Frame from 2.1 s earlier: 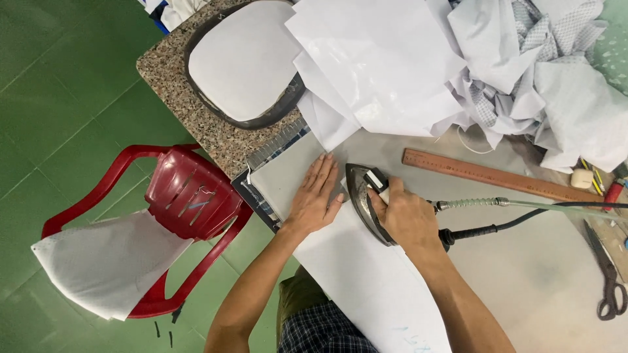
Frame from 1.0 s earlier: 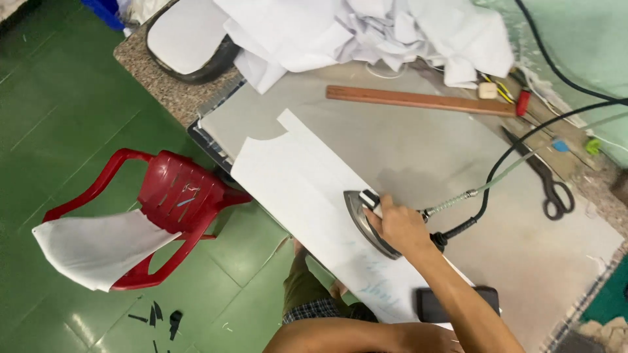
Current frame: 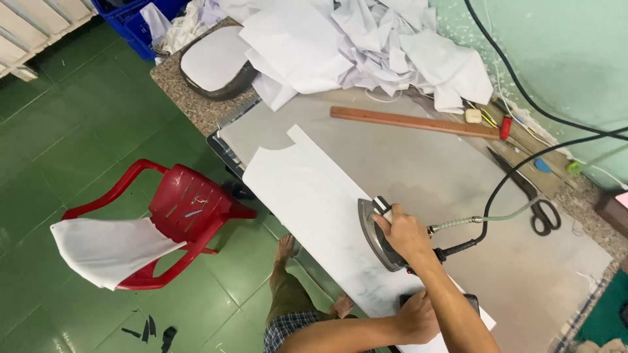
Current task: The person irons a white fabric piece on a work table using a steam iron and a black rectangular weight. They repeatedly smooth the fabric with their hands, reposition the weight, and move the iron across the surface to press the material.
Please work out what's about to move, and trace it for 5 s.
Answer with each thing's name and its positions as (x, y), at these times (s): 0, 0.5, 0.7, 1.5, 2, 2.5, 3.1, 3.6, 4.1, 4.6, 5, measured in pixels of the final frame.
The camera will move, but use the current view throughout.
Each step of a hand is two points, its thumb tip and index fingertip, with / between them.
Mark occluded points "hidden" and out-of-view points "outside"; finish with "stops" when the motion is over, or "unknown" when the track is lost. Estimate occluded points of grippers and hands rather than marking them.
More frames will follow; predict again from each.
steam iron: (392, 235) (312, 145) (296, 134) (376, 232) (463, 320) outside outside outside stops
black rectangular weight: (439, 312) (257, 170) (236, 129) (329, 171) (399, 241) (502, 309) (538, 291) stops
white fabric piece with blue writing: (343, 230) (343, 230) (343, 230) (343, 230) (343, 230) (343, 230) (343, 230) (359, 253) (362, 254) (356, 251) (351, 245)
left hand: (439, 322)/(440, 316) (248, 192)/(258, 167) (232, 144)/(235, 124) (322, 183)/(339, 173) (386, 253)/(408, 247) (488, 319)/(513, 315) (500, 318)/(528, 310) (337, 242)/(337, 215) (287, 194)/(284, 167) (273, 196)/(275, 171) (288, 208)/(289, 181)
right hand: (376, 215)/(395, 217) (295, 124)/(315, 128) (280, 115)/(299, 119) (382, 207)/(390, 225) (481, 297)/(485, 317) outside outside (465, 335)/(500, 334) (418, 304)/(445, 302) (404, 317)/(434, 311) (424, 332)/(453, 324)

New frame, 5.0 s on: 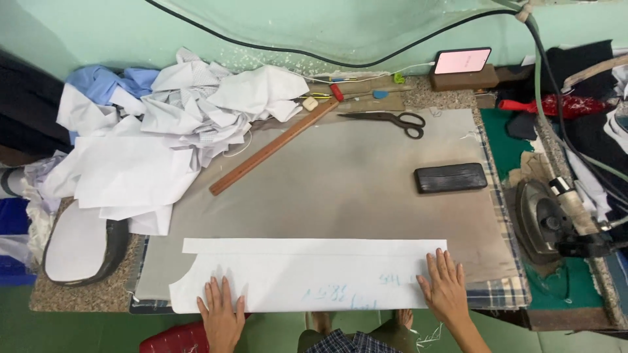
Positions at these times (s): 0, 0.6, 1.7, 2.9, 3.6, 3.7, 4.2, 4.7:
steam iron: (551, 222) (551, 222) hidden (461, 208) (469, 194) (468, 193) (468, 195) (469, 202)
black rectangular weight: (449, 177) (449, 177) (449, 177) (449, 177) (449, 177) (449, 177) (449, 177) (454, 160)
white fabric piece with blue writing: (312, 276) (324, 274) (325, 284) (312, 279) stops
left hand: (243, 298)/(224, 277) (427, 285)/(405, 263) (397, 280)/(369, 257) (257, 251)/(234, 239) (499, 275)/(471, 249) (502, 280)/(471, 254) (427, 270)/(400, 244) (441, 168)/(440, 154)
right hand: (419, 278)/(429, 252) (529, 197)/(537, 177) unknown

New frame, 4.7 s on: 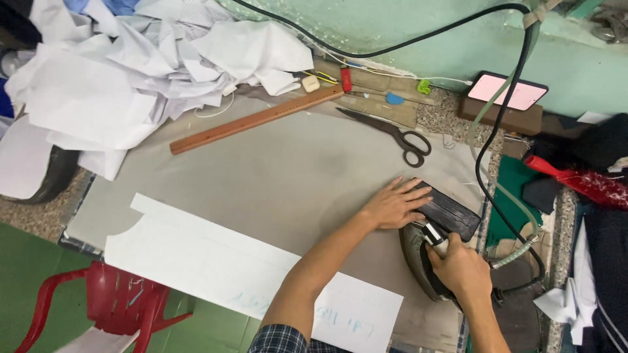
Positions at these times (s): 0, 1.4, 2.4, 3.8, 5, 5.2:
steam iron: (439, 263) (454, 242) (193, 231) (184, 224) (520, 308) (518, 308)
black rectangular weight: (444, 209) (348, 170) stops
left hand: (423, 216)/(431, 197) (150, 207)/(135, 197) (136, 214)/(134, 193) (154, 219)/(145, 196) (335, 282)/(321, 252) (336, 282)/(321, 252)
right hand: (428, 248)/(450, 249) (455, 234)/(475, 235) (177, 224)/(202, 209) (158, 223)/(181, 217) (526, 280)/(541, 294) (520, 281)/(546, 293)

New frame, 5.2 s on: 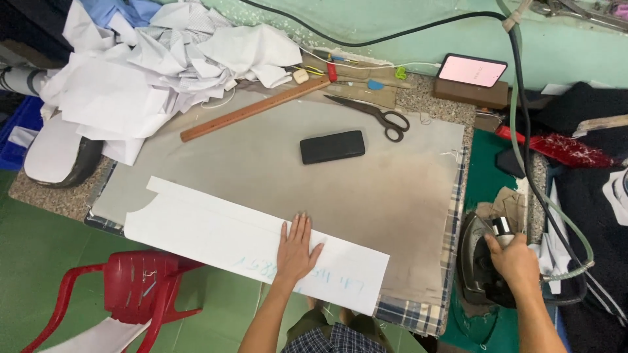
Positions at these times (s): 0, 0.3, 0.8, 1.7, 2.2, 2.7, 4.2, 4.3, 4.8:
steam iron: (491, 261) (489, 248) (412, 216) (416, 213) (426, 204) (426, 205) (424, 199) stops
right hand: (489, 235)/(515, 246) (479, 220)/(507, 226) (403, 200)/(422, 196) (411, 198)/(428, 193) (419, 192)/(433, 184) (420, 188)/(435, 183) (417, 185)/(429, 180) stops

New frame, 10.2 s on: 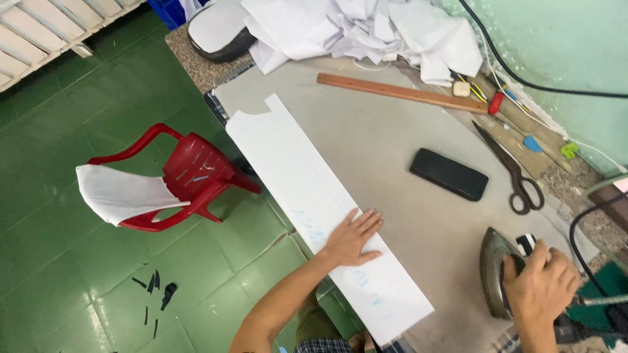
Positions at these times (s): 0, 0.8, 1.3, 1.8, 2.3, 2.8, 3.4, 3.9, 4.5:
steam iron: (517, 277) (520, 283) (520, 283) (520, 283) (520, 283) (520, 283) (520, 283) (511, 298) outside
white fabric piece with blue writing: (320, 211) (320, 211) (320, 211) (320, 211) (320, 211) (302, 201) stops
left hand: (381, 253)/(383, 221) (282, 119)/(278, 101) (282, 116)/(278, 95) (326, 160)/(334, 133) (410, 278)/(415, 264) (409, 297)/(411, 277) (411, 317)/(416, 290) (414, 334)/(422, 305) (422, 340)/(427, 305)
right hand: (501, 255)/(537, 247) (386, 269)/(401, 250) (380, 275)/(400, 255) (375, 274)/(394, 250) (434, 283)/(433, 275) (425, 310)/(430, 302) (453, 311)/(458, 299) (519, 275)/(537, 270) outside/(495, 331)

